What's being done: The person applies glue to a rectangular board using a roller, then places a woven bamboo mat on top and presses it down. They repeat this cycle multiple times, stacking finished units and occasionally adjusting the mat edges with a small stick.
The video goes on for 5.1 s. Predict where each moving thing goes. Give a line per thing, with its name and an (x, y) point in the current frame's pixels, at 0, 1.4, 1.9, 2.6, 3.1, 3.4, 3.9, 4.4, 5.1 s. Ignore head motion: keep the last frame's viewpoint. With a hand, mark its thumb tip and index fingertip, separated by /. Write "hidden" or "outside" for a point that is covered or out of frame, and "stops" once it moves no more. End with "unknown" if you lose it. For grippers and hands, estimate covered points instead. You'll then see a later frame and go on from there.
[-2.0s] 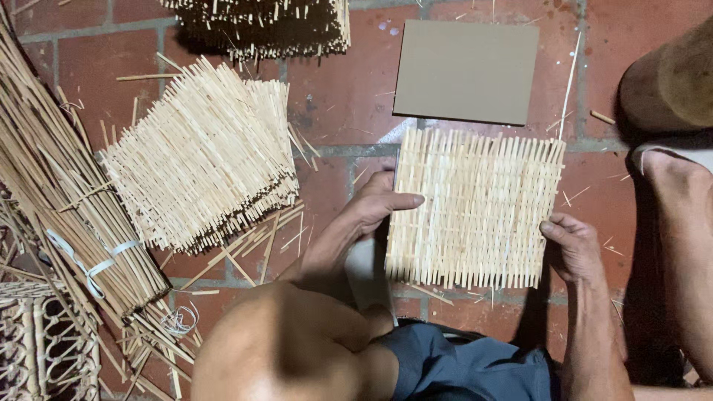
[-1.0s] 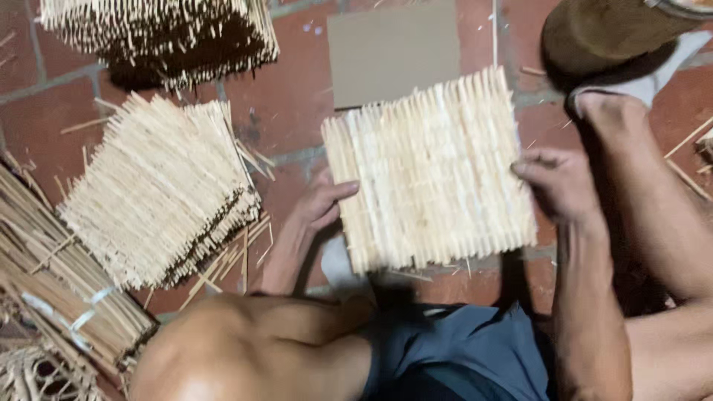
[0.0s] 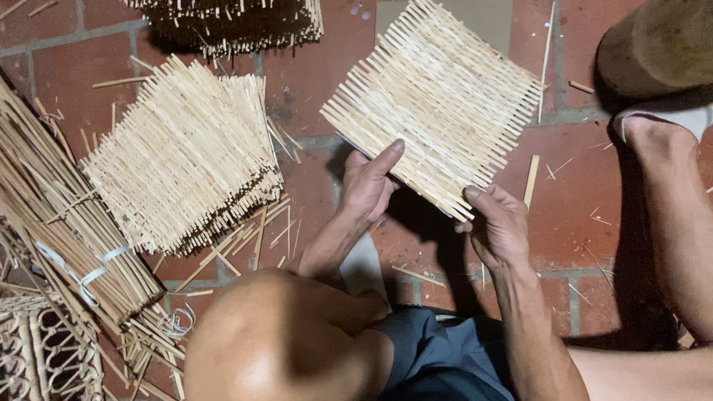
woven bamboo mat glued to a board: (435, 111) (455, 95) (465, 170) (454, 165) outside outside outside outside outside
left hand: (397, 143)/(402, 128) (378, 159)/(396, 129) (364, 193)/(382, 157) (369, 178)/(380, 162) outside outside outside outside outside
right hand: (472, 190)/(465, 189) (491, 201)/(481, 204) (604, 186)/(587, 169) (535, 184)/(544, 164) outside outside outside outside outside

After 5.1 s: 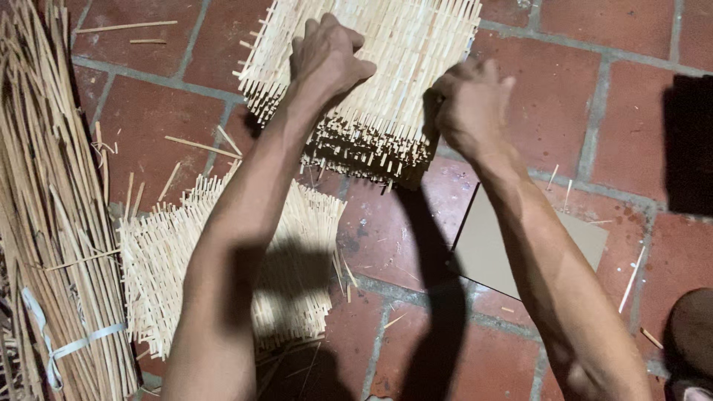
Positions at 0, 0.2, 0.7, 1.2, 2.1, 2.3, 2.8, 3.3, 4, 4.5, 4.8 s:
woven bamboo mat glued to a board: (365, 58) (362, 103) (362, 103) (362, 103) (362, 103) (362, 103) (362, 103) (362, 103) (362, 103) (362, 103) hidden
woven bamboo mat: (273, 267) (273, 267) (273, 267) (273, 267) (273, 267) (273, 267) (273, 267) (219, 271) (543, 389) outside (493, 391)
left hand: (365, 73)/(358, 46) (366, 75)/(355, 55) (346, 92)/(341, 84) outside/(408, 397) (393, 300)/(390, 300) (409, 316)/(406, 310) (206, 264)/(172, 260) (155, 256)/(130, 249) (412, 333)/(425, 303) (452, 396)/(470, 396) (417, 365)/(444, 372)
right hand: (437, 92)/(436, 86) (450, 139)/(448, 115) outside (509, 369)/(520, 360) (533, 384)/(533, 370) (533, 384)/(533, 369) (525, 369)/(527, 354) (522, 369)/(522, 360) outside/(576, 390) outside outside/(574, 386)

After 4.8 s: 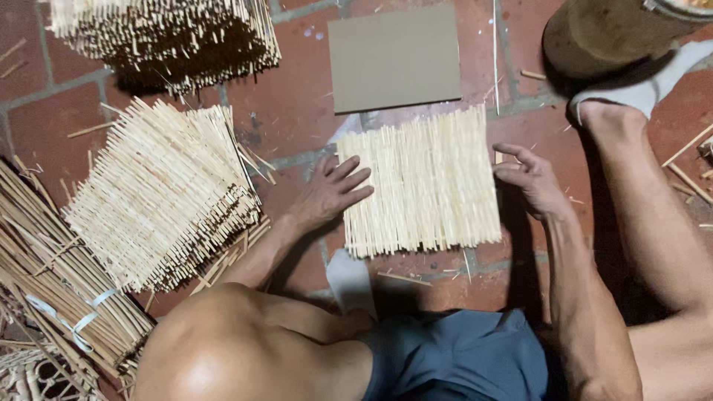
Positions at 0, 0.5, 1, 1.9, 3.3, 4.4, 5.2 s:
small flat bamboo stick: (498, 159) (509, 172) (522, 165) (497, 157) (457, 139) (414, 145) (407, 147)
left hand: (352, 197)/(372, 188) (416, 216)/(426, 194) (456, 230)/(465, 198) (459, 228)/(469, 203) (459, 228)/(461, 197) (437, 227)/(429, 192) (435, 230)/(412, 216)
right hand: (499, 173)/(497, 149) (505, 194)/(510, 194) (518, 168)/(521, 160) (496, 159)/(494, 152) (474, 143)/(465, 135) (425, 147)/(420, 140) (416, 148)/(415, 142)

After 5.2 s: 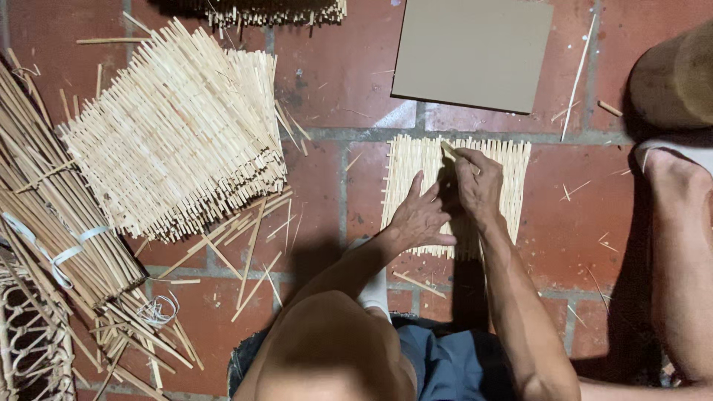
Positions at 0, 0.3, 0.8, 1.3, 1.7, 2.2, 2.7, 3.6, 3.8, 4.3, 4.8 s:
small flat bamboo stick: (451, 153) (448, 150) (431, 150) (427, 151) (420, 149) (416, 154) (466, 159) (531, 267) (516, 287) (502, 290) (482, 278)
left hand: (455, 243)/(433, 223) (452, 245)/(430, 228) (454, 240)/(436, 212) (461, 229)/(465, 184) (452, 222)/(452, 198) (456, 232)/(455, 202) (461, 239)/(442, 221) (458, 232)/(469, 200) (456, 230)/(482, 220) (464, 263)/(486, 224) (455, 256)/(485, 223)
right hand: (461, 158)/(460, 149) (461, 152)/(456, 147) (446, 152)/(440, 146) (436, 155)/(432, 147) (425, 151)/(421, 143) (426, 155)/(418, 150) (476, 162)/(470, 156) (538, 272)/(533, 262) (522, 298)/(518, 284) (503, 315)/(514, 286) (481, 297)/(486, 294)

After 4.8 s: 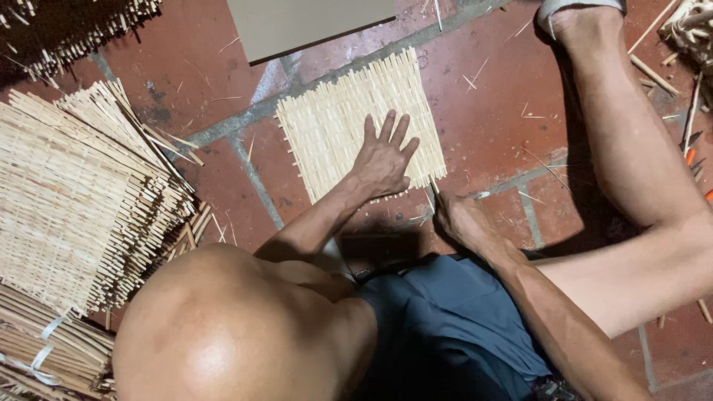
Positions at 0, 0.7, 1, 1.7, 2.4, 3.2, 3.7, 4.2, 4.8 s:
small flat bamboo stick: (436, 192) (408, 197) (408, 194) (375, 208) (360, 212) (348, 210) (371, 208) (368, 206) (399, 199)
left hand: (400, 182)/(414, 137) (391, 157)/(400, 126) (393, 159)/(402, 126) (375, 157)/(375, 119) (380, 154)/(379, 116) (380, 157)/(380, 116) (377, 158)/(379, 119) (375, 172)/(377, 128) (390, 170)/(387, 125)
right hand: (441, 210)/(446, 205) (417, 218)/(421, 214) (417, 211)/(422, 206) (386, 220)/(390, 217) (379, 228)/(377, 218) (360, 221)/(368, 220) (379, 219)/(384, 215) (374, 221)/(376, 213) (403, 207)/(406, 206)

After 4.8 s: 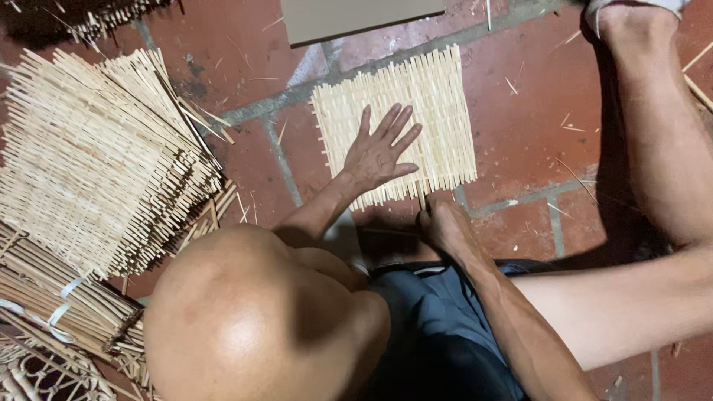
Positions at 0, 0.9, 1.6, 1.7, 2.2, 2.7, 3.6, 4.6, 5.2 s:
small flat bamboo stick: (423, 200) (461, 197) (472, 193) (473, 192) (500, 193) (499, 201) (499, 215) stops
left hand: (416, 170)/(419, 124) (440, 169)/(453, 138) (452, 181)/(460, 135) (452, 183)/(460, 134) (410, 173)/(402, 129) (370, 170)/(342, 125) (350, 168)/(334, 143) (380, 157)/(366, 116) (384, 148)/(372, 105)
right hand: (425, 208)/(428, 208) (462, 211)/(466, 210) (472, 206)/(475, 205) (471, 204)/(475, 203) (498, 198)/(502, 202) (457, 127)/(469, 106) unknown

